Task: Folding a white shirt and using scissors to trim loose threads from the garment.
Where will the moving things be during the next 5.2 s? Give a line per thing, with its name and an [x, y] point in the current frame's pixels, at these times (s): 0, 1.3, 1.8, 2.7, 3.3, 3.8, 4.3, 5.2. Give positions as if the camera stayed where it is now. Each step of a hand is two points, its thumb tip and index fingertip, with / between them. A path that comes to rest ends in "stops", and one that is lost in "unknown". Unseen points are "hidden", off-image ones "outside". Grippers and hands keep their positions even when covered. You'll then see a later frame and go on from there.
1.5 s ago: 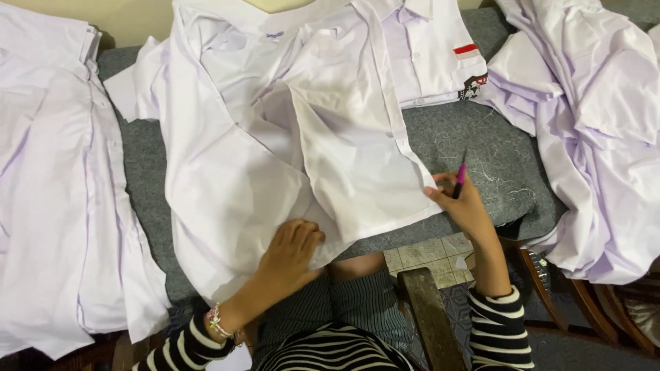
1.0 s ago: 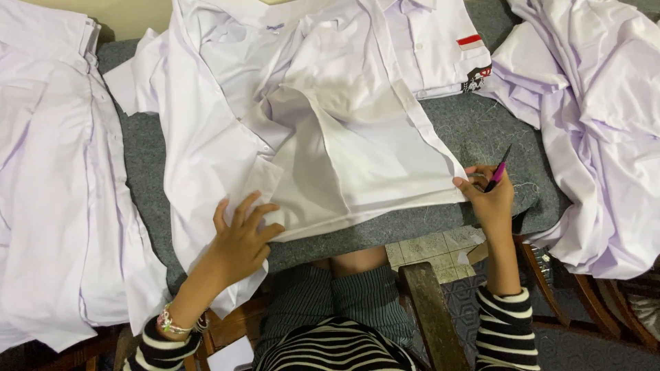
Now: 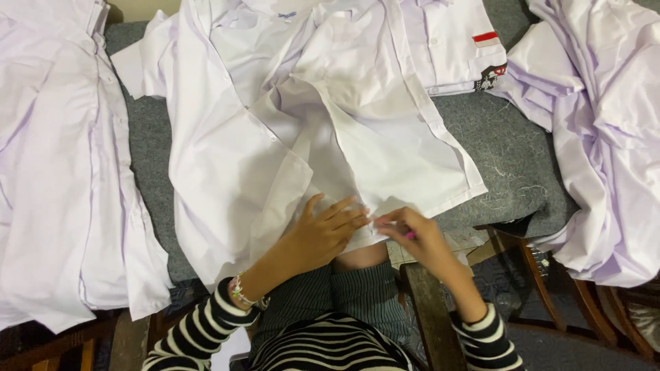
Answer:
white short-sleeved shirt: [304, 118] [304, 124] [301, 122] [308, 122] [308, 102] [311, 101] [307, 108] [310, 108]
pink and black thread snips: [408, 234] [413, 208] [483, 147] [389, 180] [425, 165] [382, 228] [382, 219] [395, 203]
left hand: [352, 233]/[369, 221] [293, 224]/[270, 189] [216, 191]/[214, 174] [210, 214]/[195, 219] [229, 155]/[189, 145] [277, 173]/[275, 171] [129, 224]/[133, 222] [279, 213]/[289, 201]
right hand: [377, 233]/[388, 234] [383, 207]/[402, 211] [466, 148]/[476, 147] [377, 187]/[395, 182] [404, 160]/[417, 155] [370, 219]/[377, 221] [360, 212]/[364, 210] [365, 202]/[385, 212]

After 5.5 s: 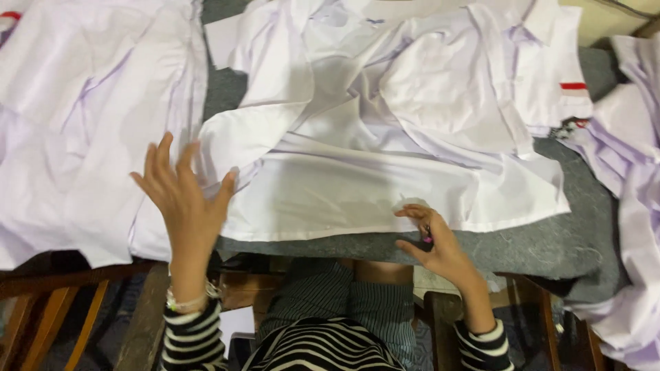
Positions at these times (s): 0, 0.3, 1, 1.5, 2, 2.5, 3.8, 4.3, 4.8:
white short-sleeved shirt: [371, 113] [370, 118] [356, 123] [349, 140] [369, 143] [384, 138] [397, 141] [401, 146] [397, 149]
pink and black thread snips: [427, 237] [443, 238] [488, 228] [459, 249] [418, 223] [407, 187] [448, 195] [439, 197] [526, 233]
left hand: [229, 173]/[196, 145] [164, 171]/[175, 164] [111, 221]/[125, 200] [72, 253]/[97, 248] [208, 243]/[217, 231] [409, 319]/[419, 312] [301, 248]/[293, 267] [366, 305]/[351, 316] [276, 141]/[263, 145]
right hand: [389, 243]/[415, 238] [434, 225]/[433, 226] [471, 218]/[474, 212] [441, 254]/[437, 255] [399, 227]/[398, 230] [378, 195]/[401, 199] [423, 190]/[437, 205] [416, 198]/[433, 204] [500, 217]/[509, 230]

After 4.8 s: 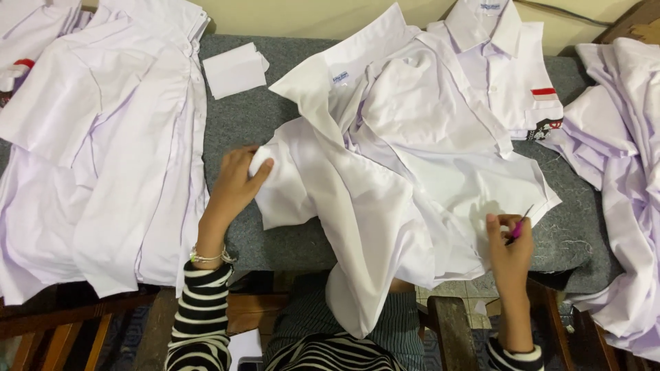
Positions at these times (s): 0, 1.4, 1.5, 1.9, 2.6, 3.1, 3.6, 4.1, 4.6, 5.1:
white short-sleeved shirt: [387, 160] [370, 169] [367, 166] [367, 163] [369, 161] [365, 162] [365, 163] [367, 157] [378, 160] [363, 166]
pink and black thread snips: [517, 230] [412, 216] [410, 216] [414, 216] [413, 216] [414, 217] [417, 215] [501, 208] [561, 231] [548, 225]
left hand: [274, 160]/[262, 165] [220, 233]/[194, 198] [229, 226]/[187, 191] [179, 212]/[181, 207] [240, 219]/[213, 194] [195, 218]/[184, 207] [177, 232]/[186, 204] [332, 221]/[352, 218] [382, 245]/[398, 252] [501, 263]/[493, 241]
right hand: [491, 217]/[501, 229] [392, 215]/[411, 209] [396, 216]/[409, 208] [398, 214]/[409, 207] [400, 214]/[408, 207] [400, 213]/[409, 206] [401, 212]/[408, 208] [487, 206]/[504, 211] [554, 238]/[571, 233] [538, 231]/[561, 233]

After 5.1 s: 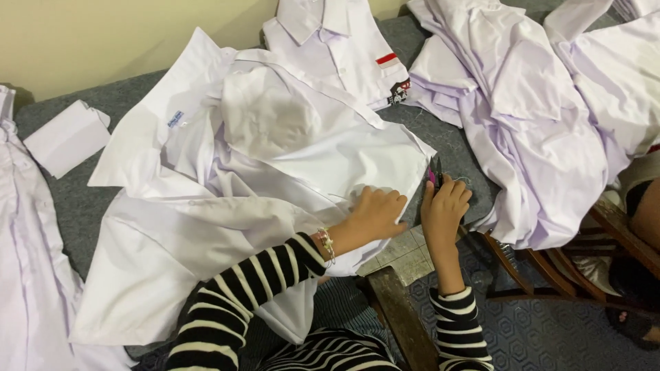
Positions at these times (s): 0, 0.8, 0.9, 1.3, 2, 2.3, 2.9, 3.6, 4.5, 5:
white short-sleeved shirt: [258, 185] [243, 196] [241, 198] [253, 196] [244, 194] [214, 189] [186, 168] [213, 162] [191, 166] [198, 180]
pink and black thread snips: [433, 176] [389, 164] [388, 172] stops
left hand: [409, 224]/[398, 207] [372, 215]/[369, 213] [362, 222]/[358, 224] [215, 140]/[199, 113] [136, 153]/[127, 147] [48, 150]/[33, 141] outside [105, 179]/[90, 152] [21, 275]/[27, 258] [42, 305]/[55, 288]
right hand: [429, 184]/[446, 178] [397, 166]/[396, 161] [403, 159]/[392, 152] [342, 214]/[377, 164] [339, 259]/[340, 227] [345, 191]/[336, 164] [308, 101]/[281, 61] [350, 198]/[366, 201] [398, 145]/[404, 146] [403, 173]/[408, 173]

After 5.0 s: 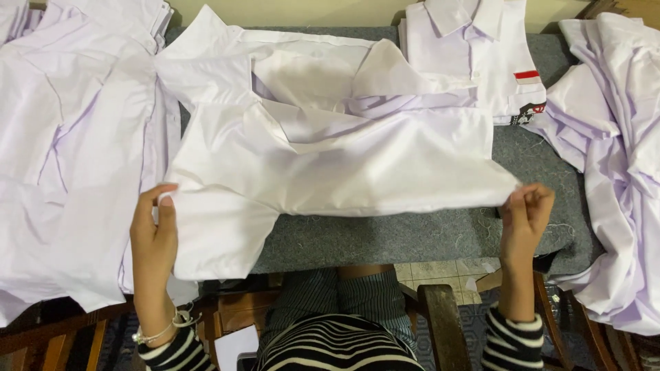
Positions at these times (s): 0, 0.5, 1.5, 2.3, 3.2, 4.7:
white short-sleeved shirt: [320, 134] [319, 152] [321, 151] [315, 154] [321, 155] [327, 161]
left hand: [167, 198]/[175, 188] [184, 228]/[182, 216] [215, 236]/[221, 218] [175, 265]/[190, 260] [183, 184]/[177, 206] [194, 213]/[182, 200]
right hand: [514, 194]/[521, 196] [483, 228]/[495, 222] [270, 267]/[263, 253] [282, 289]/[273, 291] [501, 224]/[504, 251] [446, 239]/[446, 230]

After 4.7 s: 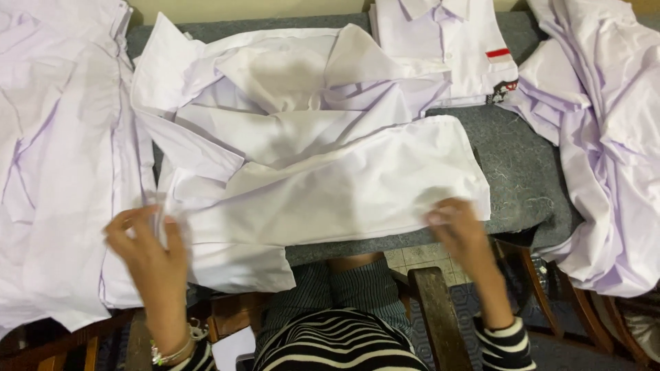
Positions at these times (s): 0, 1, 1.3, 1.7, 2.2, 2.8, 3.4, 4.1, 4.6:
white short-sleeved shirt: [304, 155] [305, 153] [301, 157] [304, 160] [306, 159] [313, 157] [317, 152] [313, 155] [320, 153]
left hand: [172, 219]/[157, 207] [240, 238]/[238, 219] [239, 258]/[245, 238] [239, 277]/[241, 259] [169, 198]/[156, 209] [189, 214]/[169, 204] [159, 200]/[155, 207] [197, 197]/[189, 165] [116, 132]/[120, 137]
right hand: [430, 223]/[429, 214] [428, 237]/[426, 240] [436, 229]/[428, 219] [448, 241]/[434, 227] [467, 198]/[480, 220] [479, 196]/[488, 192] [489, 184]/[501, 172] [484, 184]/[500, 178] [491, 180]/[500, 175]

